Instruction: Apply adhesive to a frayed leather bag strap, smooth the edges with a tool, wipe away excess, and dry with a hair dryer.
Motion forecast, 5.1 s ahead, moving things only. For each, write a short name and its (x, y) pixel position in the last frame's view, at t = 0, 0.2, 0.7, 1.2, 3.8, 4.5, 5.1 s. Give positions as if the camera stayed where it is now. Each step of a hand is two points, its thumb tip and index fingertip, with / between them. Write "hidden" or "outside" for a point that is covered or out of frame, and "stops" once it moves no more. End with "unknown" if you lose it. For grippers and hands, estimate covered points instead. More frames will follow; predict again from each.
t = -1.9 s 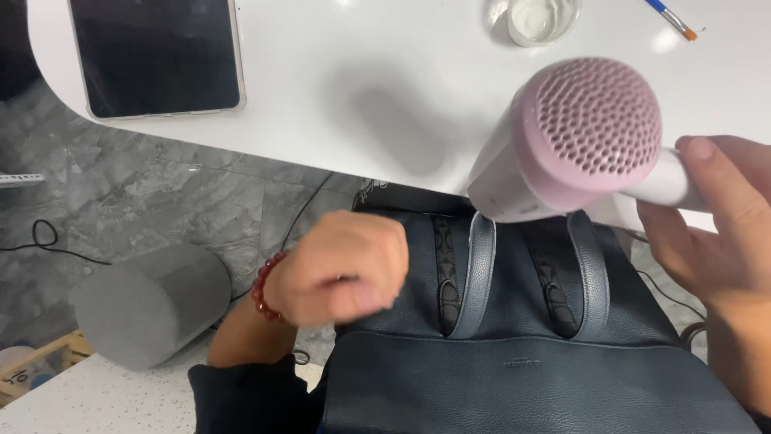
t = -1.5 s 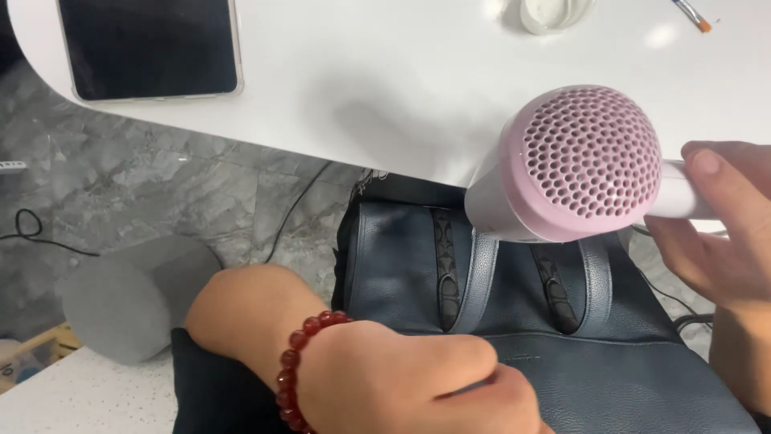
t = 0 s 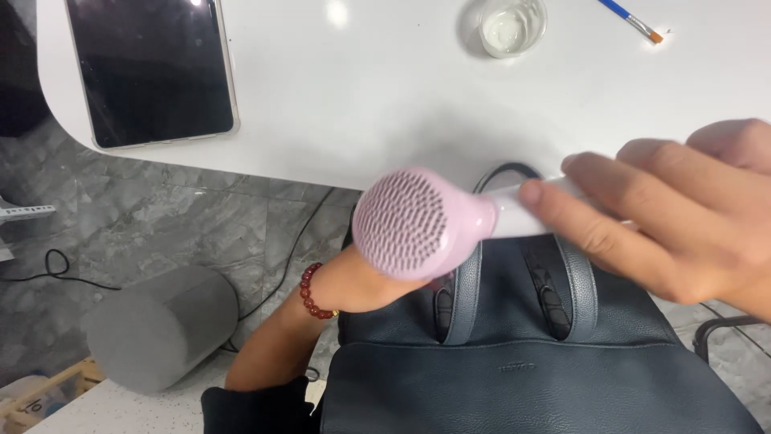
pink and white hair dryer: (440, 223) (431, 193) (499, 212) (462, 245) (512, 253) (454, 267) (422, 222)
left hand: (439, 265)/(454, 249) (441, 288)/(471, 276) (448, 304)/(476, 309) (457, 312)/(478, 301) (445, 288)/(472, 297) (410, 251)/(418, 242) (369, 231)/(376, 216)
right hand: (564, 197)/(519, 179) (564, 182)/(505, 167) (628, 204)/(667, 166) (603, 209)/(647, 187) (607, 266)/(611, 208) (598, 233)/(610, 198) (550, 218)/(510, 206)

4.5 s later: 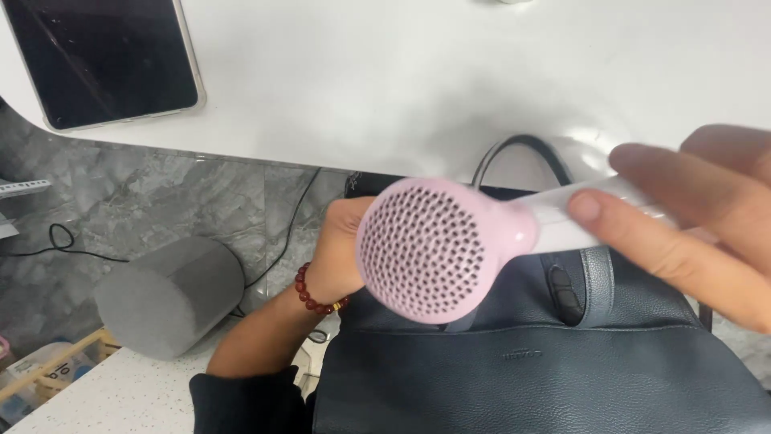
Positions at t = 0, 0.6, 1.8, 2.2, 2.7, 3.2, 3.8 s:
pink and white hair dryer: (458, 245) (416, 204) (431, 235) (517, 177) (531, 178) (527, 179) (476, 224)
left hand: (409, 230)/(418, 220) (364, 209)/(372, 192) (384, 209)/(395, 207) (426, 262)/(434, 201) (394, 218)/(399, 183) (418, 257)/(426, 197) (429, 226)/(436, 198)
right hand: (620, 206)/(635, 164) (564, 194)/(517, 183) (577, 206)/(537, 157) (640, 127)/(641, 158) (649, 136)/(600, 159) (671, 143)/(672, 168) (605, 216)/(588, 174)

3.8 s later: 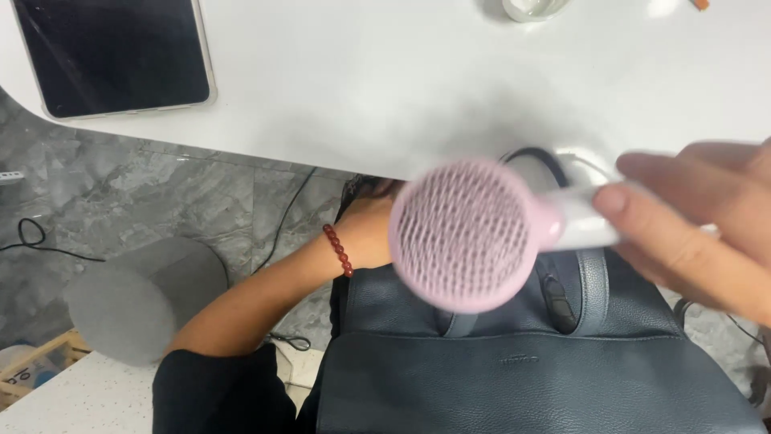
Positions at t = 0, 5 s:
pink and white hair dryer: (488, 233) (713, 345)
left hand: (427, 234)/(434, 207) (491, 282)/(486, 271)
right hand: (610, 232)/(606, 189) outside

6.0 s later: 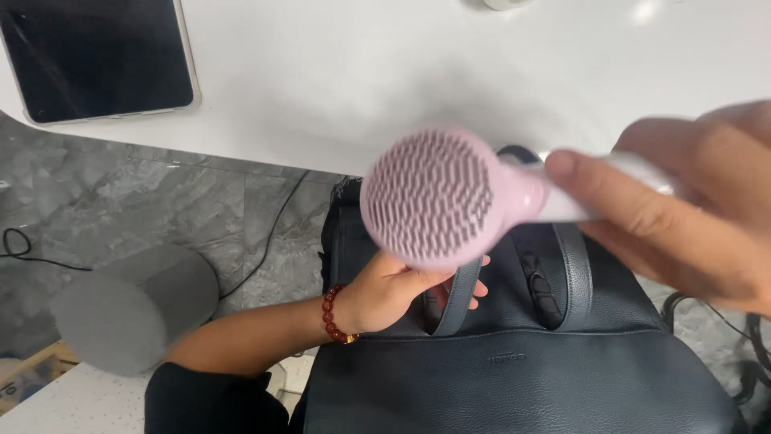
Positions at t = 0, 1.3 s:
pink and white hair dryer: (464, 197) (444, 187)
dark navy leather bag: (502, 336) (525, 344)
left hand: (448, 261)/(478, 261) (438, 308)/(435, 301)
right hand: (581, 235)/(561, 177) (564, 156)/(490, 128)

